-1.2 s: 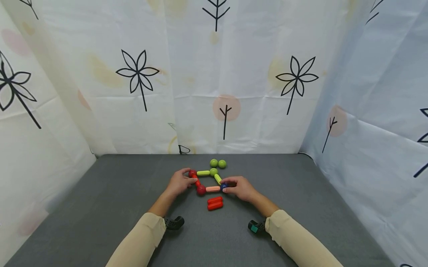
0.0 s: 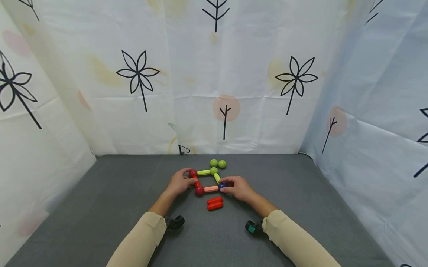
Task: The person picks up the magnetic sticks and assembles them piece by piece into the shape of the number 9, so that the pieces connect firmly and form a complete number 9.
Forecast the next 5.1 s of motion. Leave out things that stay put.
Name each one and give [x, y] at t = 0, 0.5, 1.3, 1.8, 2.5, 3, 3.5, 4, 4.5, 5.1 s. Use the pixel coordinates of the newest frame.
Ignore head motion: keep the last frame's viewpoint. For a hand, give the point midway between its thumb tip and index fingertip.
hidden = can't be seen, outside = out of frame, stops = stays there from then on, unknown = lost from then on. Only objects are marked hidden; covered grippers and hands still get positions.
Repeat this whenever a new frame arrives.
multicolored magnetic stick-and-ball assembly: [207, 181] [205, 180] [202, 176] [200, 173] stops
red magnetic stick: [215, 200] [215, 200] [215, 200] [215, 200] [215, 200] [215, 200] [216, 197] [218, 192] [218, 183] [217, 182]
left hand: [193, 175] [191, 174] [206, 186] [203, 183] stops
right hand: [218, 187] [215, 185] [210, 182] [209, 178] [212, 193] [213, 197] [215, 197] [218, 194] [219, 186] [217, 185]

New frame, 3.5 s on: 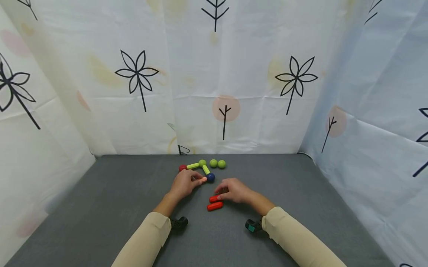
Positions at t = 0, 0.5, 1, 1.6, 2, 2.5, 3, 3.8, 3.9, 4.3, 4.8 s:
red magnetic stick: [215, 198] [217, 193] [217, 183] stops
green magnetic ball: [221, 164] [221, 164] [221, 164] [221, 164] [221, 164] [221, 164] [221, 164] [221, 164] [222, 164] [223, 168] [227, 175]
right hand: [215, 197] [217, 195] [218, 187] [216, 186] [216, 186] [216, 186] [217, 180] [218, 165] [218, 167] [220, 171] [222, 178]

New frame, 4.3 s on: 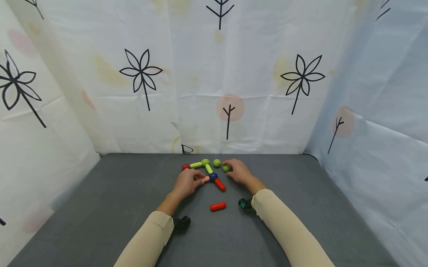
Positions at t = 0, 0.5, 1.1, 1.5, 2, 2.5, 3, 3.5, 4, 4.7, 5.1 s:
red magnetic stick: [218, 206] [218, 206] [218, 206] [218, 206] [218, 206] [218, 206] [218, 206] [219, 206] [215, 198] stops
green magnetic ball: [227, 168] [231, 175] [230, 186] [229, 191] stops
left hand: [204, 181] [204, 181] [204, 181] [204, 181] [204, 181] [207, 182] [216, 199] [218, 211] [213, 203] [215, 201] [216, 201]
right hand: [223, 171] [225, 178] [225, 187] [224, 191] stops

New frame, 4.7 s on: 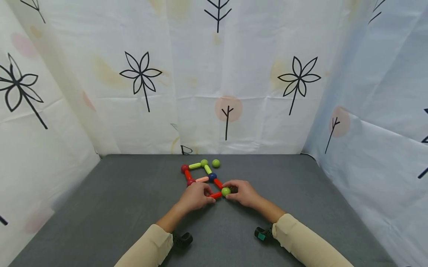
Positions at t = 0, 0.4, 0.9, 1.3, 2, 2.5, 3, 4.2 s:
multicolored magnetic stick-and-ball assembly: [201, 174] [201, 174] [201, 174] [201, 173] [194, 167] [194, 167] [194, 167] [189, 169]
left hand: [212, 200] [213, 201] [213, 201] [214, 194] [220, 168] [221, 168] [221, 172] [217, 169]

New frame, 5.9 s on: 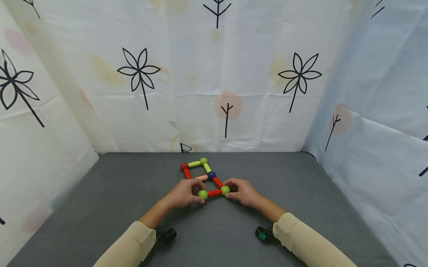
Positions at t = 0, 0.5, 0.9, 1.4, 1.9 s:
multicolored magnetic stick-and-ball assembly: [201, 174] [201, 174] [201, 173] [205, 173] [213, 172]
red magnetic stick: [187, 174] [187, 174] [187, 173] [192, 171] [200, 168]
left hand: [204, 197] [193, 183] [189, 182] [193, 180] [200, 177]

